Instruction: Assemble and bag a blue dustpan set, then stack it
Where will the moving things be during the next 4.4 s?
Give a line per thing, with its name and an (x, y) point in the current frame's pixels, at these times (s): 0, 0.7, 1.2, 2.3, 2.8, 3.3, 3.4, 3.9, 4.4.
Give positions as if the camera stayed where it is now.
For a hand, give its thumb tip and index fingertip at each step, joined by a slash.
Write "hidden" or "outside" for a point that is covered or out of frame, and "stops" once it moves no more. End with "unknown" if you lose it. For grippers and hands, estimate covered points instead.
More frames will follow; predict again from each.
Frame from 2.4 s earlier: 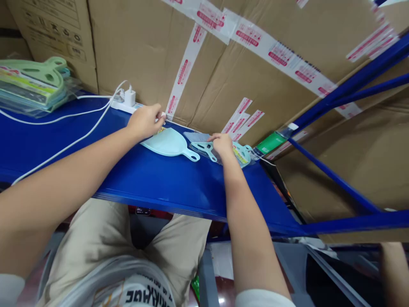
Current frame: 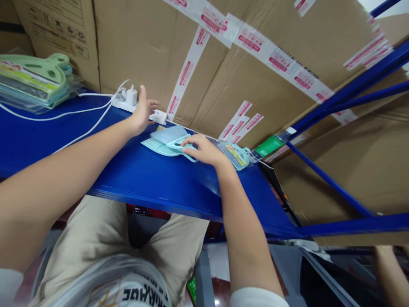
light blue dustpan: (165, 146) (165, 146) (167, 147) (169, 151) (166, 151) (166, 152) (169, 144) (177, 128) (177, 131)
small light blue hand brush: (175, 140) (176, 143) (176, 144) (181, 149) (179, 149) (177, 148) (178, 138) (181, 130) (182, 132)
left hand: (143, 85)/(163, 104) (172, 136)/(169, 135) (171, 135)/(167, 137) (177, 149)/(181, 148) (176, 152)/(177, 153) (177, 152)/(181, 148) (177, 141)/(181, 131) (174, 123)/(174, 122) (174, 131)/(176, 121)
right hand: (180, 151)/(178, 151) (184, 144)/(187, 144) (176, 148)/(188, 155) (178, 143)/(183, 152) (175, 143)/(182, 153) (178, 148)/(184, 152) (180, 144)/(186, 147) (187, 133)/(193, 134) (186, 134)/(194, 142)

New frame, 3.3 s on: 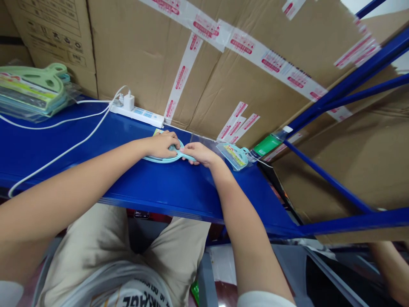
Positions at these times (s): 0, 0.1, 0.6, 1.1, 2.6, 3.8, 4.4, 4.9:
light blue dustpan: (164, 155) (167, 147) (174, 132) (175, 134) (175, 131) (193, 121) (193, 132) (180, 146)
small light blue hand brush: (175, 151) (176, 140) (179, 132) (179, 134) (180, 132) (196, 125) (196, 135) (184, 147)
yellow printed label card: (157, 132) (157, 132) (157, 132) (157, 132) (157, 132) (157, 132) (156, 135) (151, 139)
left hand: (175, 154)/(179, 150) (175, 143)/(179, 133) (172, 127)/(171, 125) (171, 134)/(173, 124) (173, 134)/(175, 119) (168, 133)/(164, 133) (157, 144)/(160, 133) (157, 140)/(151, 130)
right hand: (176, 150)/(182, 154) (178, 147)/(185, 149) (184, 135)/(191, 137) (183, 137)/(192, 144) (188, 133)/(199, 147) (204, 127)/(207, 142) (203, 137)/(206, 145) (194, 147)/(198, 155)

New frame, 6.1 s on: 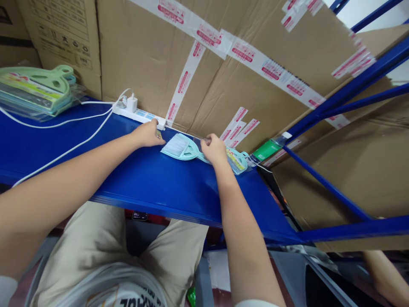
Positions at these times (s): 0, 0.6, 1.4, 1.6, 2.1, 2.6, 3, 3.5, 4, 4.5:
light blue dustpan: (181, 148) (181, 148) (181, 148) (181, 148) (181, 148) (181, 148) (181, 148) (181, 150) (179, 151) (170, 154)
yellow printed label card: (158, 135) (180, 140) (180, 135) (180, 134) (177, 138) (177, 141) (175, 141) (173, 139) (172, 139) (171, 149)
left hand: (163, 143)/(157, 124) (177, 149)/(180, 138) (170, 142)/(169, 140) (169, 140)/(167, 140) (163, 126)/(164, 124) (178, 140)/(180, 135) (175, 137)/(175, 132) (171, 135)/(172, 130) (170, 136)/(171, 130) (170, 146)/(172, 138)
right hand: (201, 142)/(201, 139) (176, 139)/(178, 128) (184, 137)/(182, 134) (184, 137)/(183, 133) (189, 136)/(186, 134) (184, 137)/(184, 126) (191, 135)/(191, 128) (194, 150)/(193, 152) (193, 149)/(191, 152) (186, 149)/(184, 153)

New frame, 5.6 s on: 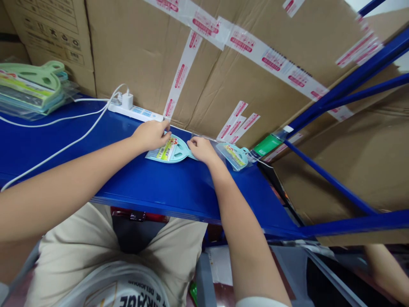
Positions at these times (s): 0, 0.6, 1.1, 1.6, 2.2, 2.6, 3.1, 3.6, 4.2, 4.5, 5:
light blue dustpan: (168, 151) (168, 151) (168, 151) (168, 151) (168, 151) (168, 151) (168, 151) (168, 153) (165, 152) (161, 147) (159, 150)
yellow printed label card: (167, 149) (166, 149) (166, 149) (166, 149) (166, 149) (166, 149) (166, 149) (162, 156) (161, 156) (156, 151) (155, 154)
clear plastic bag: (202, 147) (202, 147) (202, 147) (199, 145) (199, 144) (203, 152) (206, 158) (197, 158) (193, 155) (194, 149) (187, 160)
left hand: (169, 137)/(169, 134) (166, 123)/(168, 118) (156, 123)/(163, 127) (160, 133)/(159, 138) (160, 132)/(162, 138) (161, 133)/(164, 139) (162, 134)/(166, 139) (176, 149)/(178, 148) (177, 151)/(178, 150) (173, 146)/(174, 146) (173, 147)/(171, 147)
right hand: (189, 142)/(186, 146) (210, 144)/(200, 143) (213, 142)/(206, 145) (198, 143)/(200, 147) (198, 148)/(201, 150) (203, 155)/(203, 160) (203, 157)/(203, 164) (193, 154)/(194, 162) (188, 152)/(189, 157) (185, 152)/(186, 155) (178, 151)/(180, 153)

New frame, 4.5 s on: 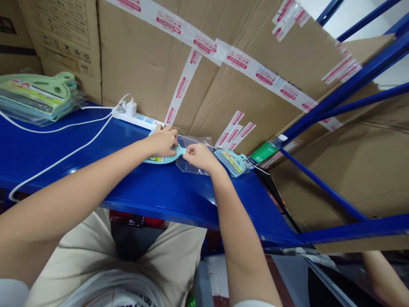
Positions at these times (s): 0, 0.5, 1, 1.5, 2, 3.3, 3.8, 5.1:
light blue dustpan: (162, 153) (160, 156) (162, 160) (166, 161) (166, 161) (183, 142) (181, 140) (184, 144)
small light blue hand brush: (173, 152) (171, 155) (173, 158) (175, 159) (176, 159) (189, 144) (187, 142) (190, 145)
yellow printed label card: (157, 157) (156, 160) (157, 164) (163, 164) (164, 165) (180, 140) (180, 139) (182, 142)
clear plastic bag: (194, 155) (187, 166) (189, 166) (190, 162) (190, 158) (192, 148) (189, 146) (179, 145)
left hand: (174, 152)/(174, 153) (173, 154)/(172, 153) (171, 159)/(173, 158) (176, 159)/(177, 157) (176, 159)/(177, 156) (168, 134)/(173, 137) (169, 129)/(177, 135) (169, 121)/(170, 136)
right hand: (185, 158)/(187, 161) (178, 157)/(180, 160) (203, 161)/(203, 162) (203, 163)/(203, 161) (198, 161)/(198, 155) (206, 152)/(206, 146) (204, 150)/(205, 143) (207, 148)/(209, 143)

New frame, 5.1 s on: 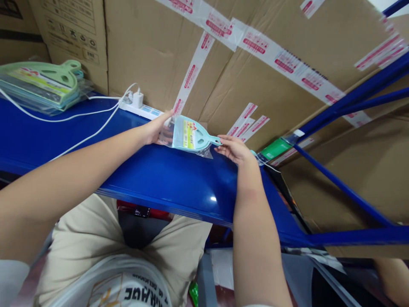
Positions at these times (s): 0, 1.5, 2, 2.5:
light blue dustpan: (191, 136) hidden hidden (36, 108)
small light blue hand brush: (197, 138) hidden hidden (57, 111)
yellow printed label card: (189, 135) hidden hidden (44, 108)
clear plastic bag: (185, 137) hidden hidden (17, 105)

